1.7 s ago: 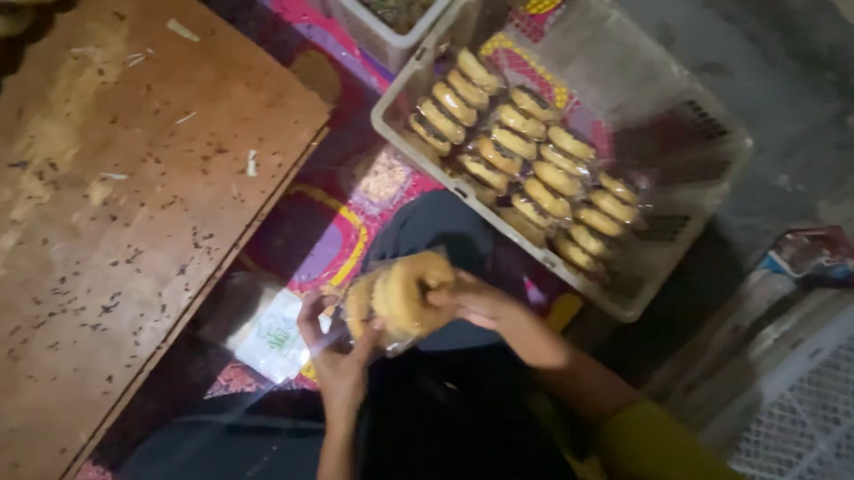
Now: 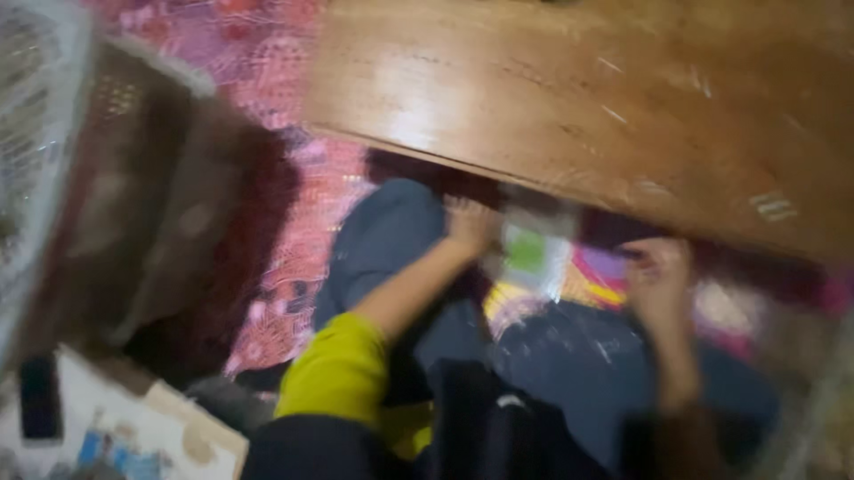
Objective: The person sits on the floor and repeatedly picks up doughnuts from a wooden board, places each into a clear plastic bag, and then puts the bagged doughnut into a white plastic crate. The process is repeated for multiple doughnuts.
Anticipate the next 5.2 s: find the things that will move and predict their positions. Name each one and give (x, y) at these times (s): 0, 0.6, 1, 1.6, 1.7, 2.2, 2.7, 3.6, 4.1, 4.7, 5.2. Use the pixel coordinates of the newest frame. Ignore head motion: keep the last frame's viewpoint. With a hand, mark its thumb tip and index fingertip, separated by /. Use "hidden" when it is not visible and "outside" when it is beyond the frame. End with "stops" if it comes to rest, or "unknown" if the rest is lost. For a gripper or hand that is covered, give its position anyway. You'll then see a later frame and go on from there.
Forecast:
chocolate and cheese doughnut: hidden outside outside outside outside (667, 89) (567, 242) (566, 380) (489, 399) (487, 331) (454, 241)
clear plastic bag with green logo: (530, 253) (553, 263) (519, 240) (385, 184) (395, 173) (440, 159) (552, 215) (564, 377) (491, 395) (487, 336) (455, 241)
left hand: (499, 247)/(487, 215) (547, 226)/(540, 209) (468, 199)/(498, 206) (345, 168)/(374, 158) (358, 157)/(387, 146) (402, 148)/(434, 135) (485, 184)/(532, 177) (566, 361)/(587, 362) (478, 401)/(501, 402) (433, 285)/(462, 290) (407, 262)/(406, 257)
right hand: (644, 264)/(644, 251) (544, 231)/(557, 219) (526, 260)/(533, 244) outside outside (631, 136)/(771, 79) (523, 282)/(671, 243) (617, 406)/(624, 379) (657, 472)/(711, 412) (509, 303)/(498, 289) (478, 259)/(482, 264)

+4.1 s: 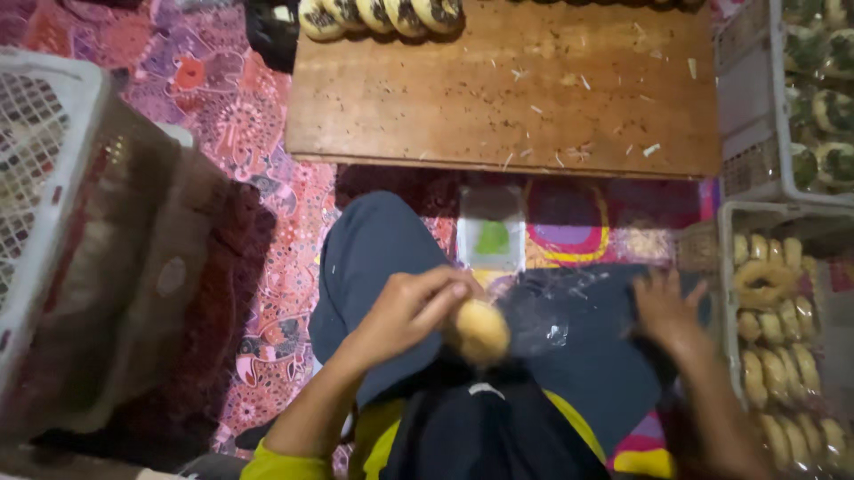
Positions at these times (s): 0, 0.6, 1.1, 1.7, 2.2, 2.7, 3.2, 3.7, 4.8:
chocolate and cheese doughnut: (479, 331) (445, 297) (386, 250) (575, 219) stops
chocolate and cheese doughnut: (439, 11) (439, 11) (439, 11) (439, 11) (439, 11) (439, 11) (488, 97) (480, 88) (491, 213)
clear plastic bag with green logo: (479, 331) (445, 301) (386, 250) (575, 219) stops
clear plastic bag with green logo: hidden hidden hidden (497, 238) (491, 235) (338, 211) (345, 230) (389, 188) (475, 199)
left hand: (472, 300)/(489, 296) (397, 256)/(421, 254) (361, 273)/(358, 271) (483, 251)/(471, 204) (472, 234)/(468, 205) (302, 199)/(322, 185) (307, 226)/(330, 213) (343, 188)/(368, 169) (460, 202)/(462, 185)
right hand: (620, 338)/(628, 275) (461, 249)/(447, 248) (419, 249)/(424, 253) (558, 205)/(573, 197) (474, 225)/(479, 222) (431, 102)/(437, 68) (481, 109)/(514, 44) (460, 132)/(533, 72) (476, 236)/(561, 163)

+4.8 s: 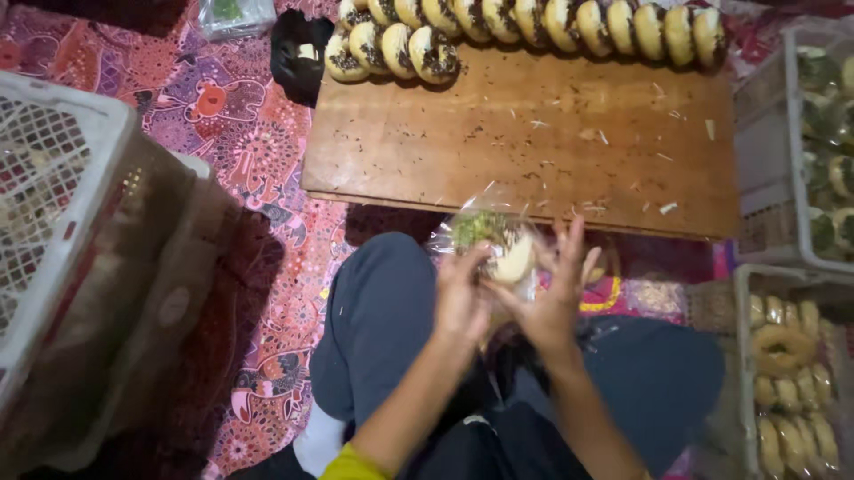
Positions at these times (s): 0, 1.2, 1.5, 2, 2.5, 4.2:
chocolate and cheese doughnut: (502, 251) (522, 417) (515, 425) (403, 299) (401, 296) hidden
clear plastic bag with green logo: (487, 240) (532, 423) (517, 428) (401, 300) (400, 296) hidden
clear plastic bag with green logo: hidden hidden hidden hidden (498, 269) (343, 246)
left hand: (471, 239)/(473, 220) (502, 399)/(521, 391) (520, 399)/(552, 396) (387, 316)/(388, 314) (386, 321)/(381, 319) (310, 238)/(326, 219)
right hand: (485, 276)/(579, 211) (651, 377)/(670, 330) (520, 440)/(502, 400) (450, 301)/(443, 297) (443, 298)/(442, 302) (428, 148)/(446, 113)

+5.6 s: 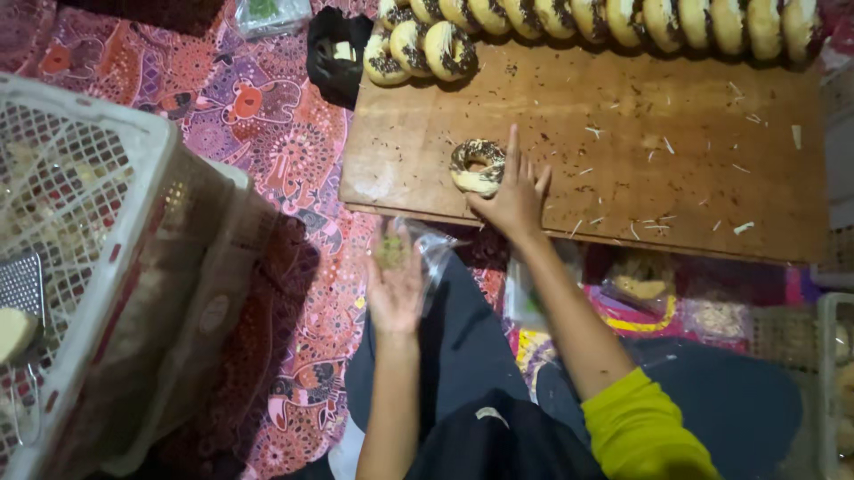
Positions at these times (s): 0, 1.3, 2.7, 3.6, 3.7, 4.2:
chocolate and cheese doughnut: (479, 167) (577, 319) outside (437, 346) (434, 350) (642, 298)
clear plastic bag with green logo: (404, 256) (560, 298) (600, 468) (439, 336) (435, 342) (627, 296)
left hand: (363, 254)/(375, 226) (543, 295)/(565, 278) (556, 445)/(567, 428) (411, 368)/(409, 366) (409, 363)/(406, 362) (579, 295)/(574, 280)
right hand: (472, 200)/(523, 125) (608, 347)/(719, 284) (678, 392)/(690, 386) (487, 348)/(483, 341) (479, 338)/(478, 337) (630, 306)/(642, 297)

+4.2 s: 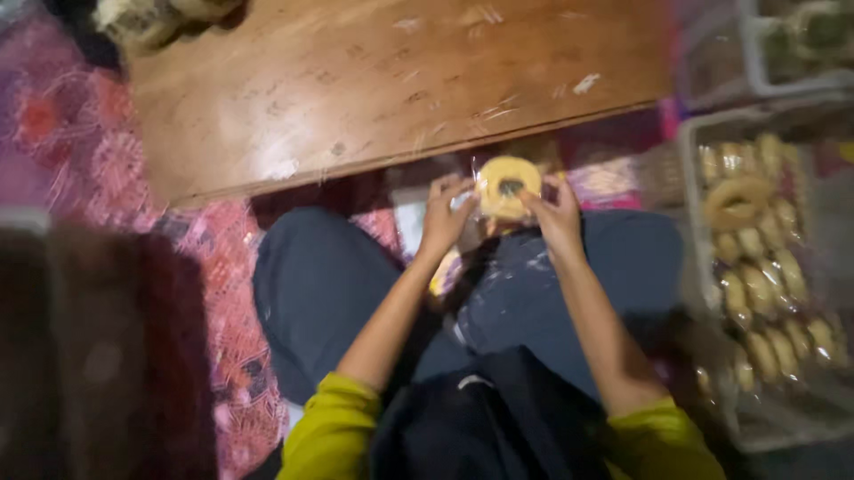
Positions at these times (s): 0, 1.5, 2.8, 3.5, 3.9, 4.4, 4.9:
bagged doughnut: (739, 203) (711, 250) hidden hidden hidden hidden hidden
chocolate and cheese doughnut: (508, 187) (595, 199) hidden hidden hidden hidden hidden
chocolate and cheese doughnut: outside outside outside outside outside outside (321, 104)
clear plastic bag with green logo: (508, 187) (595, 199) hidden hidden hidden hidden hidden
clear plastic bag with green logo: hidden (494, 191) (494, 191) (444, 229) (354, 227) (231, 267) (228, 248)
left hand: (466, 201)/(461, 187) (591, 207)/(571, 179) (446, 238)/(438, 218) (420, 226)/(413, 205) (348, 249)/(346, 230) (197, 279)/(214, 252) (209, 262)/(231, 232)
right hand: (514, 195)/(525, 182) (728, 255)/(748, 237) (756, 169)/(741, 170) (413, 214)/(408, 184) (382, 280)/(371, 256) (171, 4)/outside (335, 151)/(362, 54)

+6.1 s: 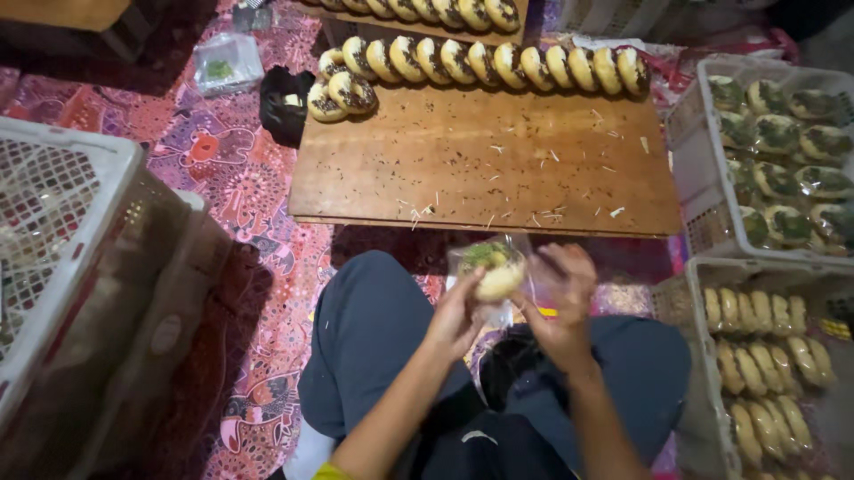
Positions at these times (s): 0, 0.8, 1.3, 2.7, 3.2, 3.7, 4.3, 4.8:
chocolate and cheese doughnut: (491, 271) (460, 340) (461, 383) (383, 351) (550, 277) (545, 279) (545, 279) hidden
chocolate and cheese doughnut: (351, 92) (351, 92) (351, 92) (351, 92) (351, 92) (351, 92) (351, 92) (369, 105)
clear plastic bag with green logo: (490, 271) (459, 339) (459, 383) (383, 348) (549, 275) (545, 279) (545, 279) hidden
clear plastic bag with green logo: (480, 296) (480, 296) (480, 296) (480, 296) (480, 296) (478, 303) (297, 269) (281, 294)
left hand: (478, 274)/(485, 270) (443, 338)/(460, 333) (408, 324)/(456, 312) (357, 384)/(358, 375) (463, 297)/(455, 270) (459, 301)/(450, 270) (278, 275)/(294, 266) (244, 300)/(270, 283)
right hand: (519, 301)/(541, 270) (601, 332)/(615, 290) (472, 375)/(458, 347) (417, 353)/(421, 351) (558, 277)/(569, 274) (456, 285)/(464, 275) (396, 270)/(389, 238) (339, 121)/(388, 78)

